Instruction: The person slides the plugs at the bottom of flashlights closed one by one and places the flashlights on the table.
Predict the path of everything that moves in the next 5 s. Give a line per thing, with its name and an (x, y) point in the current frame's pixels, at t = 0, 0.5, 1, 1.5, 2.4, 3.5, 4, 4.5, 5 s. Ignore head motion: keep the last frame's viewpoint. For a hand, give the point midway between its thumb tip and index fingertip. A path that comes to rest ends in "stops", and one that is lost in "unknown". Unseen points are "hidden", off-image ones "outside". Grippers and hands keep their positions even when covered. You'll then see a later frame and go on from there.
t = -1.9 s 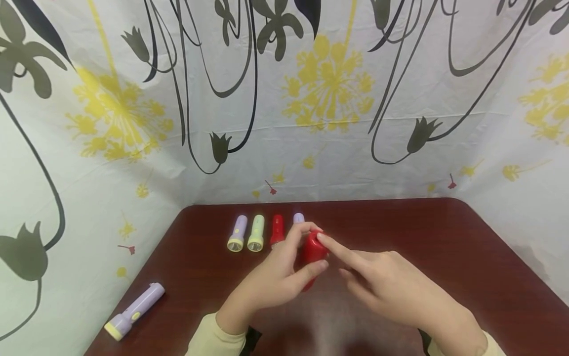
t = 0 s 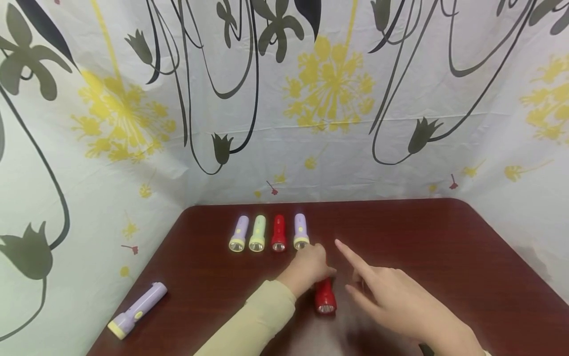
red flashlight: (325, 291) (324, 292) (323, 283) (327, 269) (328, 231) stops
left hand: (334, 267) (332, 273) (330, 303) (333, 288) (337, 249) (244, 251) (178, 275) (154, 305) (148, 306)
right hand: (348, 267) (348, 268) (348, 269) (351, 270) (350, 276) (365, 300) (360, 285) (377, 276) (392, 271)

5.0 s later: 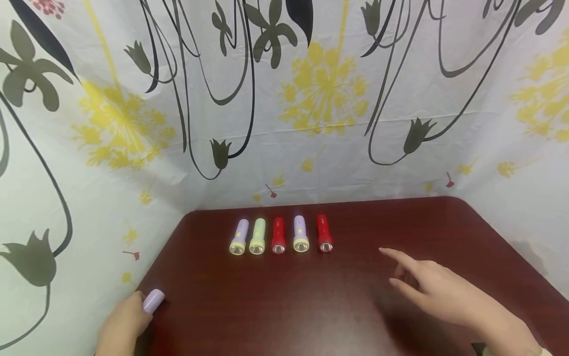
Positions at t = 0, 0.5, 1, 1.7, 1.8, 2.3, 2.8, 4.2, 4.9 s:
lavender flashlight with yellow rim: (142, 313) (184, 281) (217, 276) (272, 266) (277, 266) (290, 273) (292, 275) (293, 277) (300, 284)
left hand: (151, 311) (191, 270) (230, 258) (285, 256) (291, 258) (307, 269) (308, 271) (310, 272) (318, 278)
right hand: (389, 268) (390, 268) (374, 273) (341, 265) (336, 266) (328, 277) (330, 279) stops

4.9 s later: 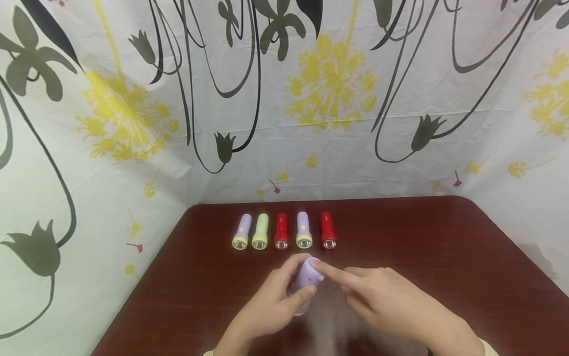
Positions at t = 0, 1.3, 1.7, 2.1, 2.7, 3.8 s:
lavender flashlight with yellow rim: (306, 284) (313, 285) (312, 284) (319, 294) (328, 301) (347, 285)
left hand: (322, 276) (330, 275) (329, 268) (334, 273) (342, 280) (349, 302)
right hand: (339, 280) (345, 277) (358, 279) (365, 288) (368, 291) (369, 292)

